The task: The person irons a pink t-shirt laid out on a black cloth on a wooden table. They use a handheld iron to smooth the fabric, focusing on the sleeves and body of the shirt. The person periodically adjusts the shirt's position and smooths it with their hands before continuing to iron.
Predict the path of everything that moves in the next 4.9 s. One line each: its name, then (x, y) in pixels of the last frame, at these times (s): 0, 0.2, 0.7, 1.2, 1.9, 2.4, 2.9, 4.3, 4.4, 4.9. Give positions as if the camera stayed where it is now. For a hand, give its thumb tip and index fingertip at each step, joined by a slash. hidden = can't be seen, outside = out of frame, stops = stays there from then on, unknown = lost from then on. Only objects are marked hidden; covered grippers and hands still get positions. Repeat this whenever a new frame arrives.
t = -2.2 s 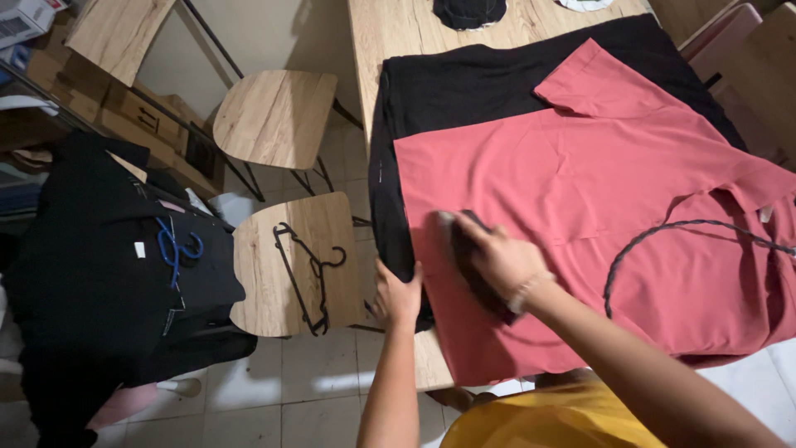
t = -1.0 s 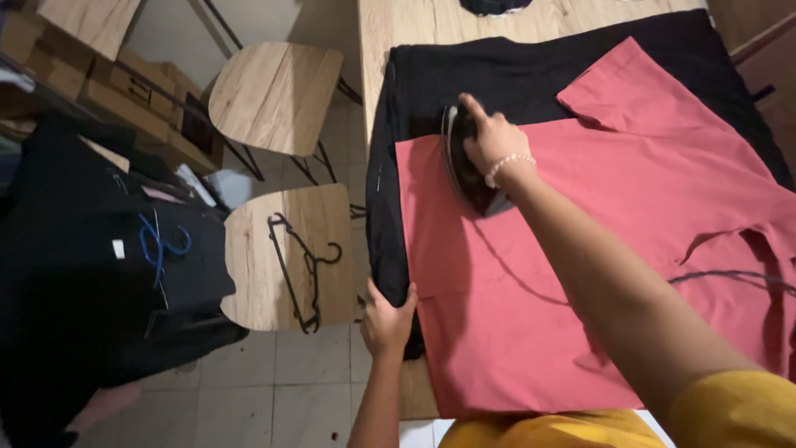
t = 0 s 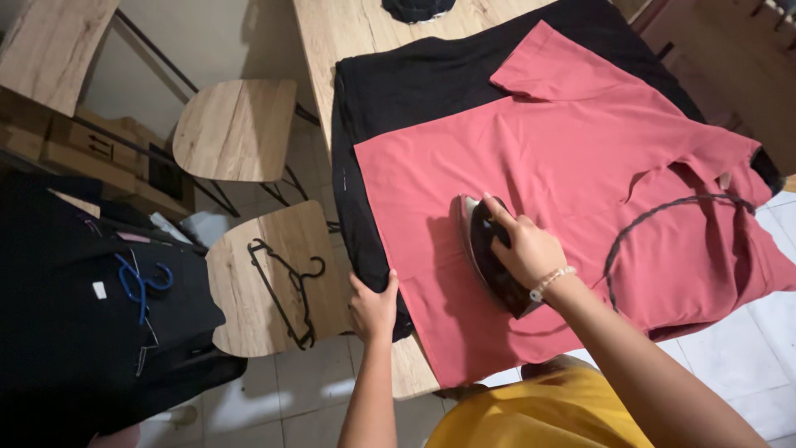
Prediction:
black corded clothes iron: (501, 256) (499, 253) (452, 176) (438, 146) (487, 252) (471, 233) (433, 163) (548, 283) (545, 272) (616, 179)
left hand: (395, 272)/(350, 271) (394, 274)/(351, 270) (395, 274)/(350, 275) (401, 275)/(355, 277) (400, 269)/(356, 270) (402, 271)/(358, 271) (402, 274)/(358, 270) (391, 268)/(345, 269) (388, 272)/(344, 268) (375, 283)/(364, 293)
right hand: (496, 244)/(488, 195) (493, 239)/(484, 191) (445, 160)/(432, 117) (431, 129)/(416, 85) (485, 242)/(467, 194) (466, 221)/(449, 178) (425, 146)/(408, 104) (549, 273)/(529, 229) (548, 263)/(528, 218) (616, 164)/(613, 111)

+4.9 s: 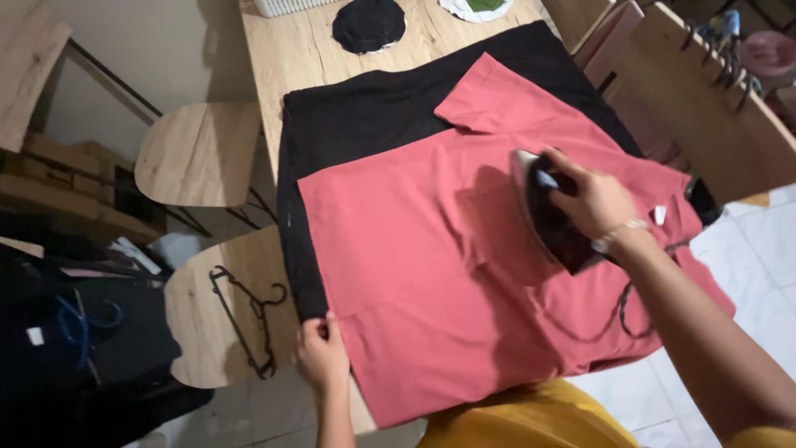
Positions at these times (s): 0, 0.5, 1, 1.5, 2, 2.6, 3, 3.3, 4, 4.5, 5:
black corded clothes iron: (556, 213) (648, 242) (627, 252) (456, 239) (409, 250) (512, 208) (538, 187) (526, 224) (502, 190) (487, 152) (482, 154)
left hand: (332, 313)/(322, 323) (332, 370)/(337, 374) (329, 361)/(324, 364) (351, 284)/(342, 260) (344, 288)/(330, 262) (344, 288)/(330, 262) (343, 288)/(329, 262) (345, 291)/(330, 265) (358, 295)/(341, 272) (361, 293)/(344, 268) (360, 288)/(342, 265)
right hand: (556, 199)/(550, 148) (653, 229)/(657, 180) (624, 241)/(620, 187) (442, 225)/(433, 185) (394, 236)/(380, 207) (506, 187)/(499, 156) (540, 171)/(531, 130) (525, 213)/(513, 169) (501, 175)/(491, 135) (485, 135)/(477, 97) (480, 141)/(474, 97)

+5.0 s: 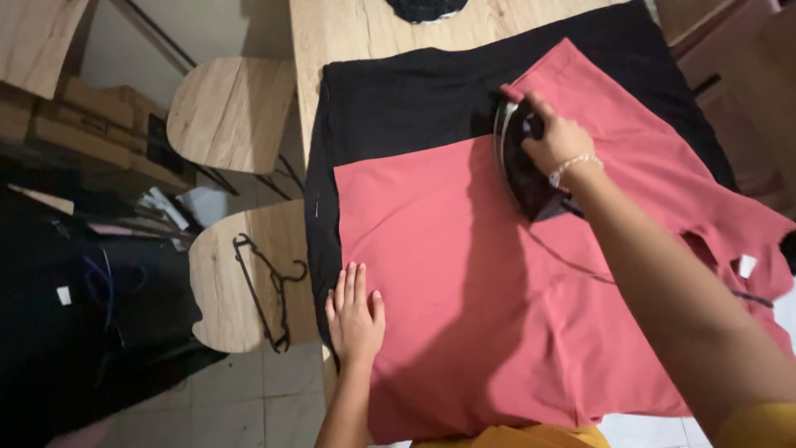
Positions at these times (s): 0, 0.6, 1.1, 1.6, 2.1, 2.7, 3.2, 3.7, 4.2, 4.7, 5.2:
black corded clothes iron: (530, 159) (533, 295) (540, 298) (536, 262) (509, 196) (497, 188) (527, 285) (506, 264) (474, 205) (464, 180) (501, 280)
left hand: (375, 292)/(359, 264) (374, 302)/(356, 276) (337, 346)/(312, 348) (335, 357)/(325, 365) stops
right hand: (530, 144)/(531, 92) (532, 282)/(536, 225) (536, 280)/(542, 228) (528, 244)/(531, 194) (498, 178)/(497, 130) (483, 166)/(480, 121) (516, 268)/(509, 218) (495, 243)/(521, 224) (459, 185)/(483, 168) (451, 159)/(475, 141) (486, 265)/(510, 247)

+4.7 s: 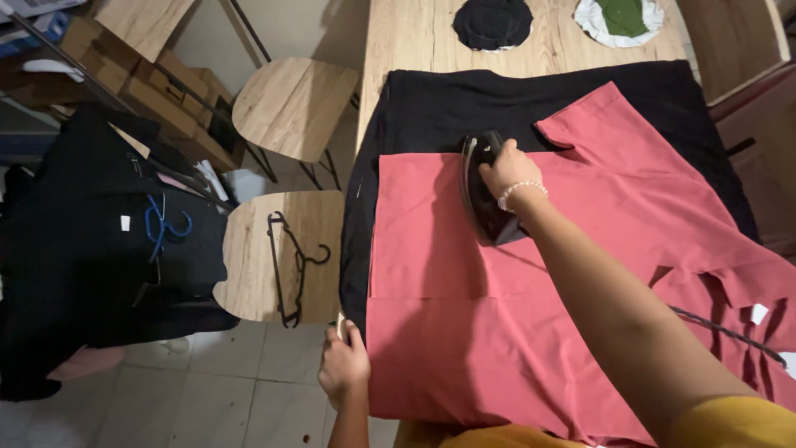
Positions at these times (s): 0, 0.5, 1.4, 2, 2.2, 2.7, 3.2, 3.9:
black corded clothes iron: (493, 189) (511, 283) (488, 230) (463, 184) (458, 179) (464, 188) (498, 264) (514, 296)
right hand: (484, 167)/(509, 155) (500, 266)/(525, 254) (475, 210)/(500, 198) (449, 161)/(471, 149) (444, 155)/(468, 143) (450, 170)/(473, 153) (486, 251)/(513, 233) (514, 298)/(509, 262)

